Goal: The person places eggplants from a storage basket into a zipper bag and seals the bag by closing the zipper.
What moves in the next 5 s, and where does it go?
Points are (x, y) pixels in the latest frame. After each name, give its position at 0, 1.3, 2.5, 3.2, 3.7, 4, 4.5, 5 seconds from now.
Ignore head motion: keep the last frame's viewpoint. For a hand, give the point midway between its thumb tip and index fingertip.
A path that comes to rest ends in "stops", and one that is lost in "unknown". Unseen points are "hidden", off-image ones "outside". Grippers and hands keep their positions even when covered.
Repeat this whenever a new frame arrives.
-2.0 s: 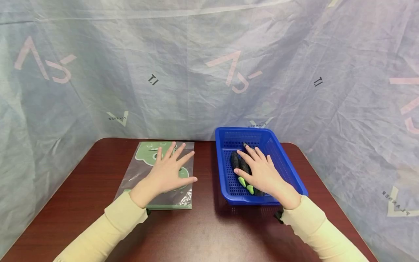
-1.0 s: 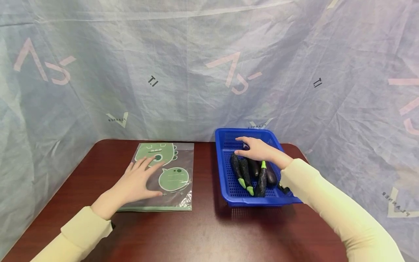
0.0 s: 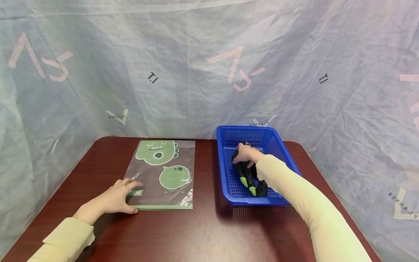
dark eggplant with green stem: (239, 169) (242, 165) (249, 153) (246, 147) (235, 149) (226, 153) (210, 167) (199, 181)
left hand: (140, 198) (133, 199) (129, 186) (130, 183) (132, 183) (132, 184) stops
right hand: (236, 154) (238, 161) (242, 146) (239, 138) (228, 141) (219, 146) (203, 161) (191, 176)

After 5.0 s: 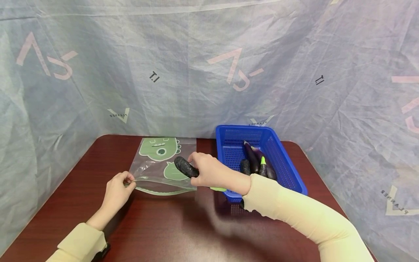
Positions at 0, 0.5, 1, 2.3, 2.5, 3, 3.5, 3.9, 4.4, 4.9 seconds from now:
dark eggplant with green stem: (198, 175) (188, 187) (180, 197) (175, 196) (175, 196) (176, 197) (177, 197) (177, 197) (172, 194) (162, 190)
right hand: (191, 172) (183, 185) (177, 195) (168, 194) (170, 194) (183, 201) (186, 203) (185, 202) (174, 199) (165, 197)

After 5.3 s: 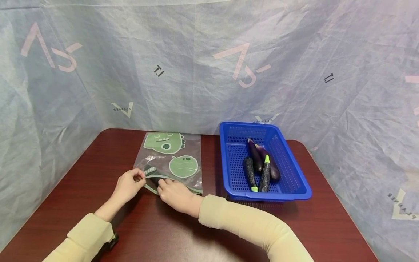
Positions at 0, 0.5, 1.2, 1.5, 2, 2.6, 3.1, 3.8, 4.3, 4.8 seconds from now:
dark eggplant with green stem: (161, 182) (160, 181) (157, 176) (156, 173) (155, 171) (156, 170) (161, 168) stops
right hand: (163, 191) (170, 191) (163, 189) (160, 187) (166, 187) (175, 189) (189, 176) (219, 153) (235, 147) (249, 146)

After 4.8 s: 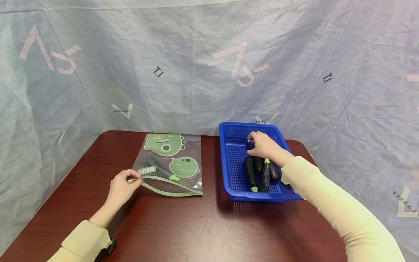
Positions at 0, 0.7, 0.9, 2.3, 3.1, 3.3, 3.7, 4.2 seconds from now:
dark eggplant with green stem: (265, 175) (265, 175) (265, 175) (264, 175) (263, 169) (262, 164) (262, 157) (257, 149)
right hand: (249, 146) (264, 154) (267, 155) (262, 166) (260, 153) (258, 149) (258, 146) (253, 136)

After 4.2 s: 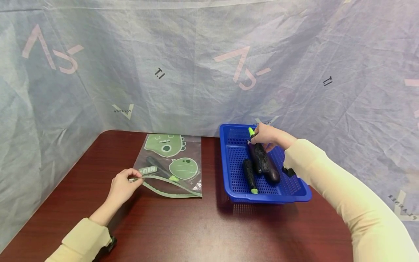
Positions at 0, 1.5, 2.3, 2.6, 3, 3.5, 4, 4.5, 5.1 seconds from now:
dark eggplant with green stem: (258, 151) (235, 147) (219, 160) (215, 166) (209, 174) (203, 186) (198, 195) (194, 199) (190, 201)
right hand: (254, 138) (227, 132) (210, 147) (204, 152) (198, 161) (191, 172) (185, 183) (185, 191) (180, 191)

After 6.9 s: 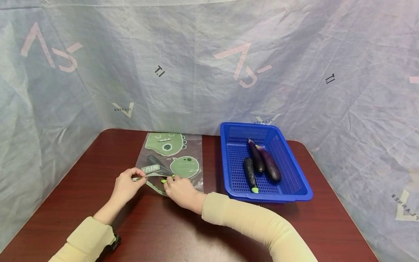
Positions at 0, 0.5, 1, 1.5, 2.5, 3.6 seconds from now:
dark eggplant with green stem: (183, 195) (183, 194) (182, 195) (182, 196) (180, 189) (172, 185)
right hand: (169, 185) (173, 187) (176, 198) (183, 206) (185, 199) (175, 192)

